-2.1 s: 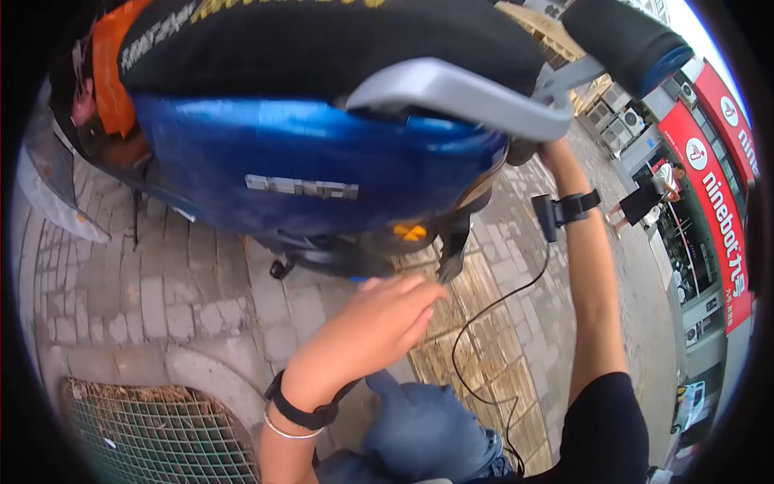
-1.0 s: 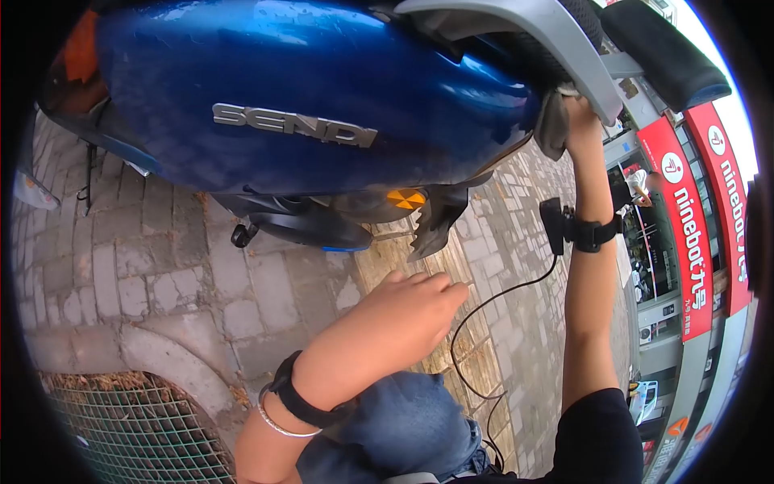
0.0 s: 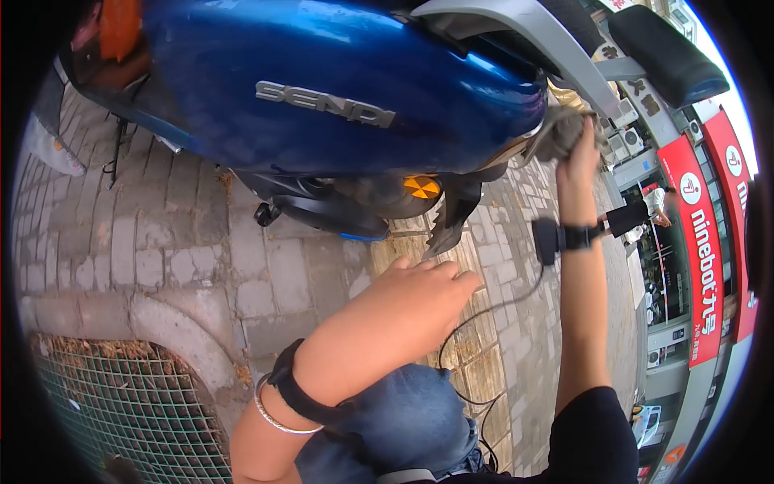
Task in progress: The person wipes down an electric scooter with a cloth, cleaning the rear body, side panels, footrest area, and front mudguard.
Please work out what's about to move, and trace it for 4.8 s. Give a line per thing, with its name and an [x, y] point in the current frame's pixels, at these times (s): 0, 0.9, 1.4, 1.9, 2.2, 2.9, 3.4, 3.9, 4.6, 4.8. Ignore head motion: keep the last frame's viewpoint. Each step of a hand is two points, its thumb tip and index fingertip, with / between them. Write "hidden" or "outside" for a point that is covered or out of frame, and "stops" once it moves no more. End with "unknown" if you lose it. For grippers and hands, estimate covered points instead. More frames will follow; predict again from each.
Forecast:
grey wiping cloth: [559, 134] [501, 164] [356, 255] [512, 177] [491, 188] [368, 261] [422, 232] [418, 228] [396, 255] [386, 276]
left hand: [453, 310]/[461, 292] [445, 280]/[451, 258] [378, 310]/[369, 306] [343, 270]/[343, 247] [332, 266]/[332, 241] [342, 287]/[340, 276] [390, 268]/[382, 274] [394, 226]/[398, 233] [394, 193]/[394, 181] [387, 201]/[390, 195]
right hand: [588, 116]/[581, 111] [536, 144]/[516, 136] [372, 230]/[349, 229] [538, 156]/[529, 153] [497, 168]/[502, 160] [385, 244]/[375, 227] [442, 199]/[447, 191] [438, 228]/[426, 207] [406, 306]/[392, 285] [404, 311]/[386, 290]

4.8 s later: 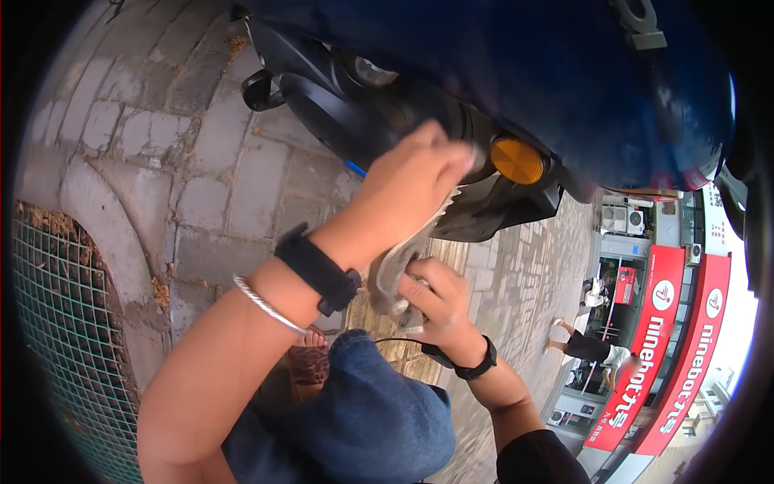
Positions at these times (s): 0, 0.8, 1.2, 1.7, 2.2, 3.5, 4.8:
grey wiping cloth: [405, 260] [426, 233] [451, 220] [436, 251] [429, 275] [373, 134] [260, 255]
left hand: [463, 156]/[465, 149] [478, 139]/[474, 133] [477, 142]/[479, 160] [488, 172]/[488, 183] [466, 138]/[476, 156] [348, 198]/[337, 186] outside
right hand: [401, 312]/[395, 278] [395, 312]/[387, 281] [389, 312]/[392, 282] [392, 317]/[391, 288] [437, 288]/[442, 278] [355, 148]/[391, 121] [286, 259]/[283, 225]

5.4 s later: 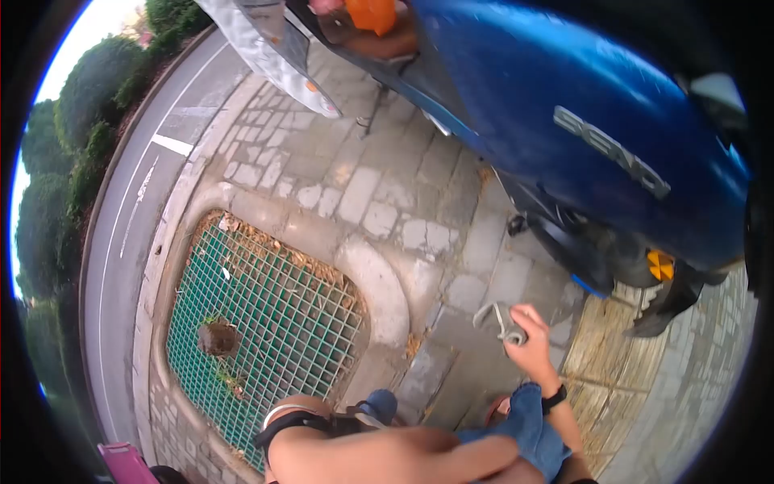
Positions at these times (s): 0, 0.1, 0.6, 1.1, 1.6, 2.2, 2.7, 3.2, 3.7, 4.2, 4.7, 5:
grey wiping cloth: [498, 324] [495, 318] [421, 326] [377, 405] outside [154, 200] [282, 112] [165, 182] [117, 208] [83, 174] [123, 196] [118, 217]
grey quilted scooter wind cover: [266, 42] [266, 42] [266, 42] [266, 42] [266, 42] [266, 42] [266, 42] [266, 42] [266, 42] outside outside outside
left hand: [487, 478]/[495, 481] [422, 376]/[438, 365] [315, 330]/[315, 335] [312, 476]/[311, 479] outside [160, 243]/[193, 230] [248, 126]/[286, 143] [154, 209]/[176, 206] [195, 52]/[216, 50] [170, 8]/[166, 5] [186, 16]/[194, 10] [184, 33]/[192, 26]
right hand: [510, 331]/[511, 310] [505, 327]/[504, 308] [440, 333]/[423, 311] [390, 419]/[378, 384] outside [89, 160]/[197, 145] [249, 90]/[319, 101] [144, 175]/[188, 135] [115, 221]/[163, 170] [73, 192]/[138, 134] [110, 212]/[145, 185] [105, 230]/[142, 200]

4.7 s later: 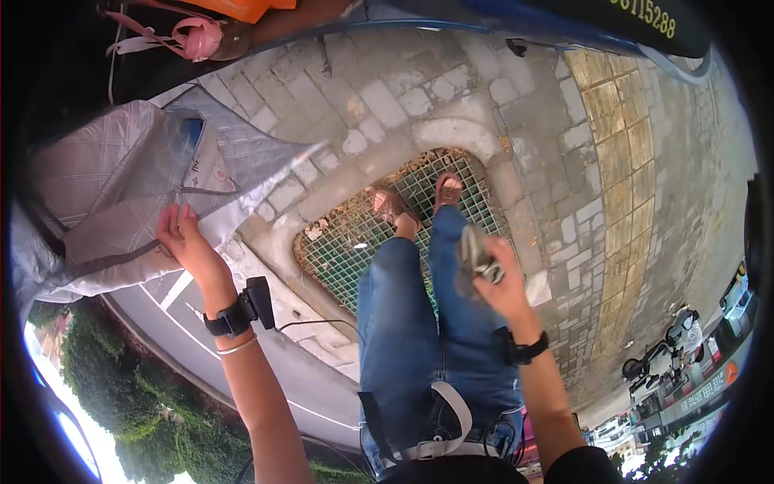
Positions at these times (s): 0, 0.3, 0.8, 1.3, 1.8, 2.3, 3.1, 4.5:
grey wiping cloth: [474, 261] [479, 269] [519, 254] [381, 76] [366, 25] [362, 18] outside [332, 42]
grey quilted scooter wind cover: [145, 194] [139, 185] [132, 188] [139, 180] [205, 111] stops
brown floor mat: [308, 18] [308, 18] [308, 18] [308, 18] [308, 18] outside outside outside
left hand: [184, 217]/[167, 209] [203, 222]/[192, 211] [225, 198]/[218, 190] [271, 94]/[271, 83] [313, 29]/[306, 25] [311, 8]/[307, 6] [317, 23]/[312, 13] [298, 20]/outside
right hand: [478, 276]/[483, 237] [479, 284]/[479, 245] [517, 254]/[520, 221] [383, 82]/[384, 51] [367, 37]/[368, 12] [372, 34]/[366, 9] [331, 5]/outside [336, 56]/[327, 49]

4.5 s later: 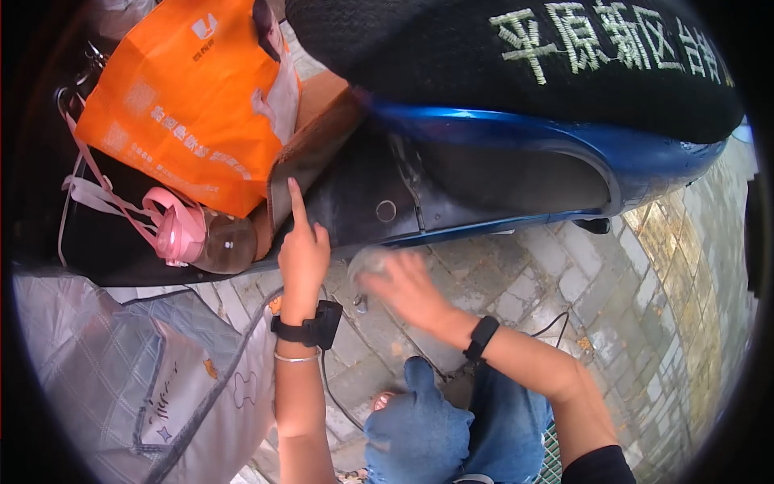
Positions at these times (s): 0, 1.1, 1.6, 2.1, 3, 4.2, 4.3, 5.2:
grey wiping cloth: [370, 269] [391, 141] [398, 142] [377, 168] [351, 198] [487, 221] [503, 223] [556, 187]
brown floor mat: [312, 145] [304, 148] [308, 140] [306, 139] [306, 142] [315, 170] [330, 171] [343, 191]
left hand: [317, 227]/[288, 181] [316, 220]/[281, 176] [306, 224]/[276, 174] [292, 226]/[276, 173] [284, 228]/[280, 173] [339, 230]/[308, 191] [349, 240]/[317, 206] [390, 265]/[353, 231]
right hand: [379, 291]/[363, 280] [365, 154]/[372, 141] [368, 161]/[373, 150] [383, 205]/[386, 168] [316, 200]/[319, 193] [470, 244]/[470, 242] [488, 255]/[489, 251] [547, 203]/[538, 195]

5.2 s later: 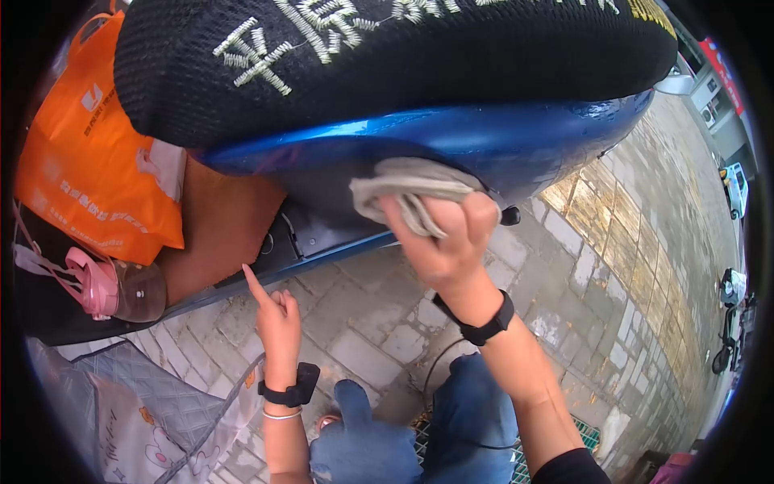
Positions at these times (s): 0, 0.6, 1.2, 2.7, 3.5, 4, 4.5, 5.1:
grey wiping cloth: [414, 194] [435, 225] [302, 183] [638, 133] [525, 204] [380, 240] [409, 251] [396, 230]
left hand: [283, 296]/[240, 268] [259, 305]/[248, 299] [273, 311]/[264, 299] [356, 280]/[374, 290] [292, 250]/[303, 258] [273, 234]/[272, 252] [264, 235]/[260, 255] [261, 238]/[258, 258]
right hand: [409, 213]/[387, 208] [405, 247]/[393, 241] [303, 226]/[282, 215] [639, 136]/[660, 108] [536, 203]/[542, 190] [398, 235]/[407, 235] [423, 239]/[419, 234] [398, 225]/[408, 217]

